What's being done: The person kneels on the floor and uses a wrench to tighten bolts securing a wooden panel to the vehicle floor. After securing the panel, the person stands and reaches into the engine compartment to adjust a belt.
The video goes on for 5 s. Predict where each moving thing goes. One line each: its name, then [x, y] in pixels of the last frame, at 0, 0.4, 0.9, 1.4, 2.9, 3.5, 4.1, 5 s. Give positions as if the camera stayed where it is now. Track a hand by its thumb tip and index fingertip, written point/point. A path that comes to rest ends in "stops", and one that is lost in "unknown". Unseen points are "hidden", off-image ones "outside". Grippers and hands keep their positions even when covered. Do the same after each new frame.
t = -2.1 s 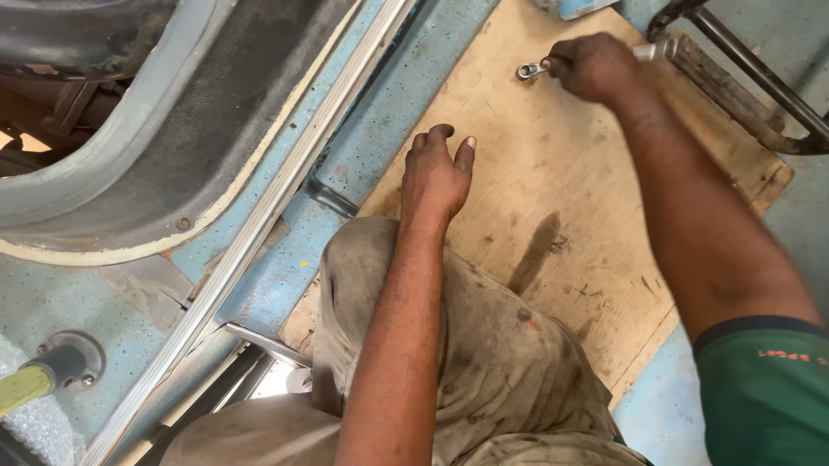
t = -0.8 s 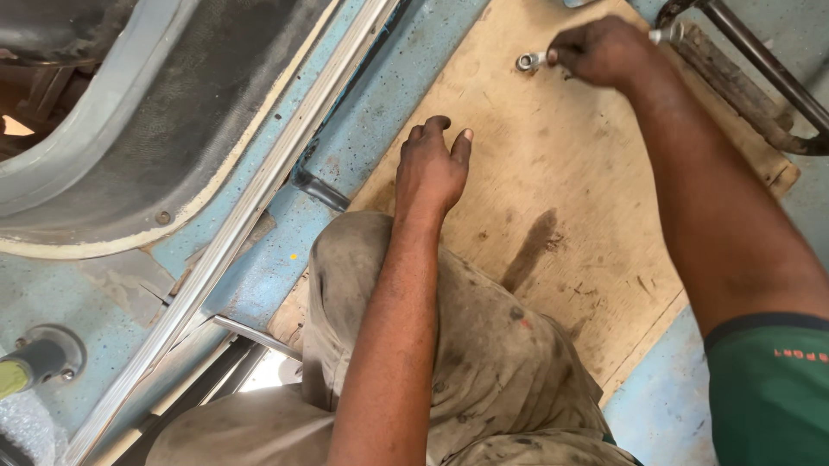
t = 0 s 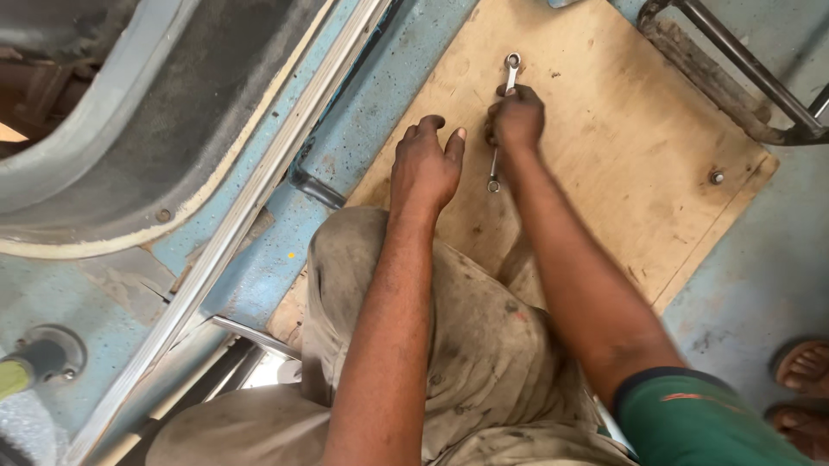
silver ring wrench: [504, 123] [584, 67] [579, 31] [558, 108] [575, 64] [569, 83] [566, 172] [567, 204]
left hand: [459, 130]/[436, 120] [457, 130]/[433, 120] [450, 130]/[427, 121] [455, 128]/[431, 118] [451, 128]/[428, 121] [453, 114]/[432, 106] [428, 113]/[420, 95] [184, 108]/[131, 2]
right hand: [513, 94]/[502, 95] [537, 58]/[546, 62] [545, 51]/[573, 46] [543, 102]/[558, 103] [549, 53]/[567, 58] [556, 68]/[562, 83] [560, 169]/[570, 170] [546, 211]/[562, 178]

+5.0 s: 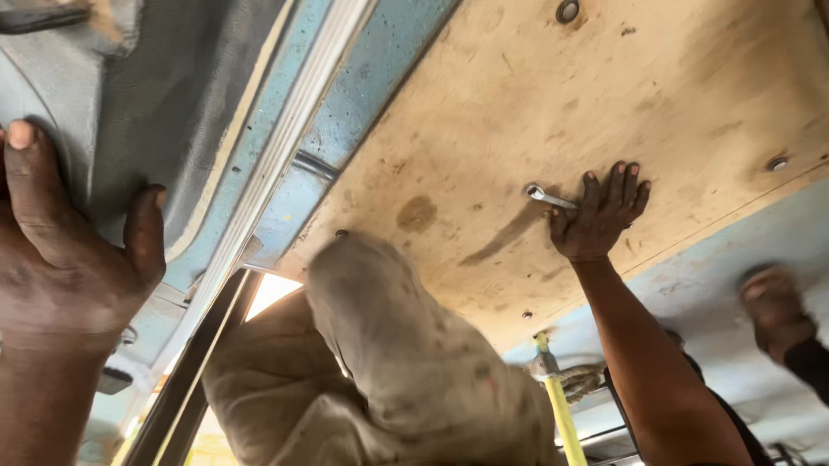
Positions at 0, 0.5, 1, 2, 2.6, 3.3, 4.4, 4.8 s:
silver ring wrench: [583, 208] [585, 217] [526, 222] [407, 233] [329, 260] [376, 232] [347, 277] [371, 274]
left hand: [136, 208]/[16, 165] [117, 229]/[43, 187] [124, 266]/[65, 246] [150, 264]/[133, 254] [290, 245]/[286, 240] [346, 244]/[340, 237] stops

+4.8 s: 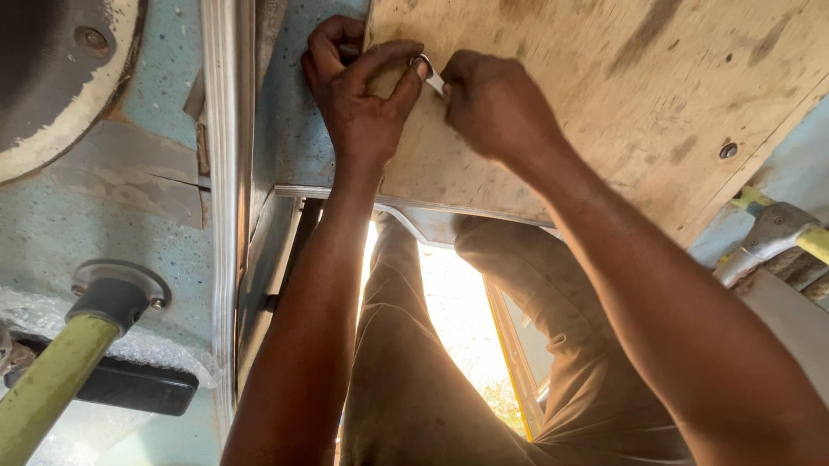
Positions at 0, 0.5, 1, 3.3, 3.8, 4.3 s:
silver ring wrench: [477, 119] [518, 76] [449, 132] hidden [446, 143] hidden
right hand: [448, 85]/[442, 89] [467, 75]/[449, 67] [441, 95]/[432, 87] unknown

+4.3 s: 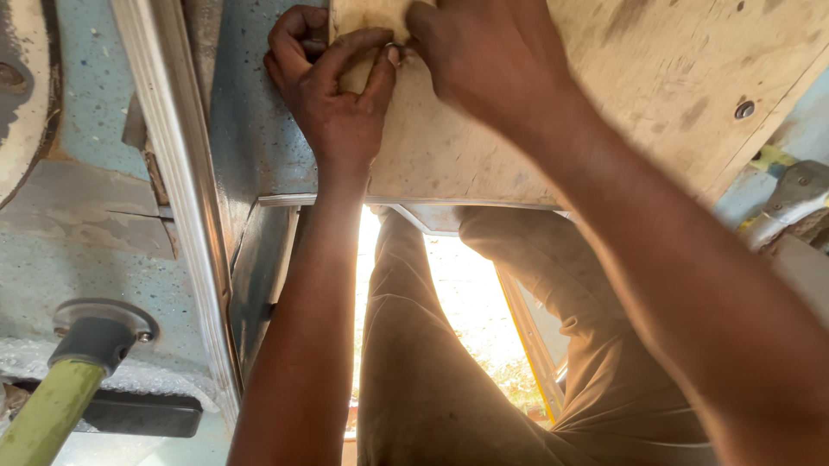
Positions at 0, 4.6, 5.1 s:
left hand: [397, 59]/[383, 42] [398, 54]/[353, 35] [393, 64]/[353, 44]

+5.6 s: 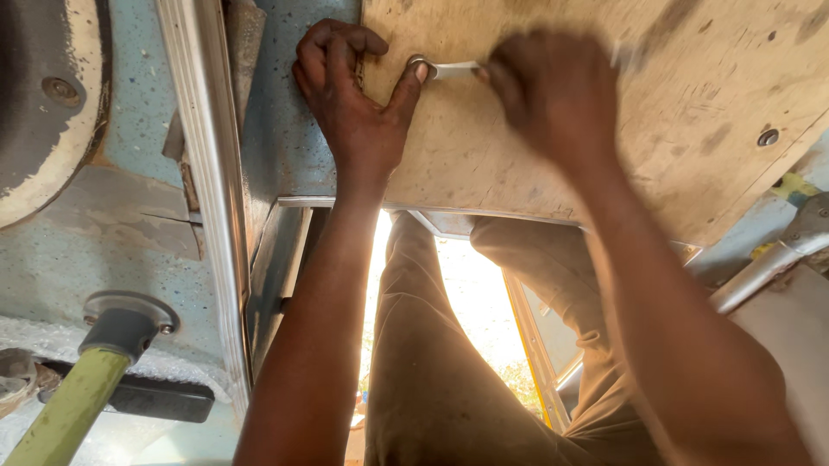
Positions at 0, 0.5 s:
right hand: [455, 70]/[470, 55] [468, 71]/[491, 73]

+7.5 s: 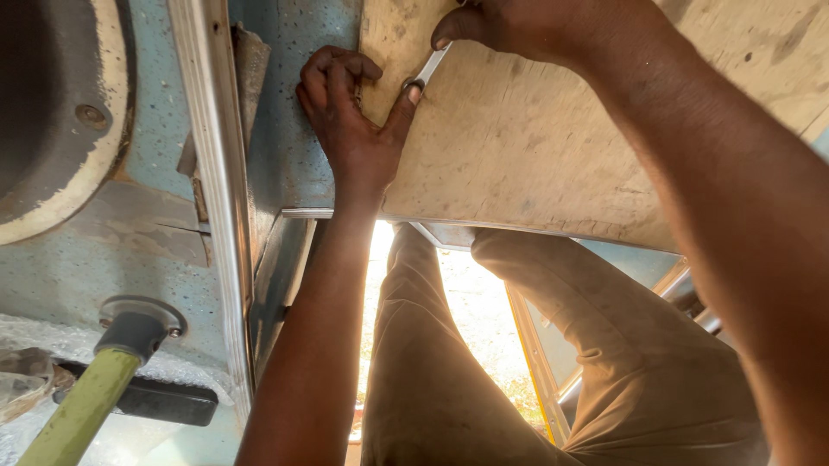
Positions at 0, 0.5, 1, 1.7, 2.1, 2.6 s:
silver ring wrench: hidden [504, 53] [518, 92] [524, 93] [513, 94] [513, 94]
left hand: [415, 89]/[376, 73] [415, 86]/[375, 71] [414, 83]/[375, 72] [407, 78]/[347, 9] stops

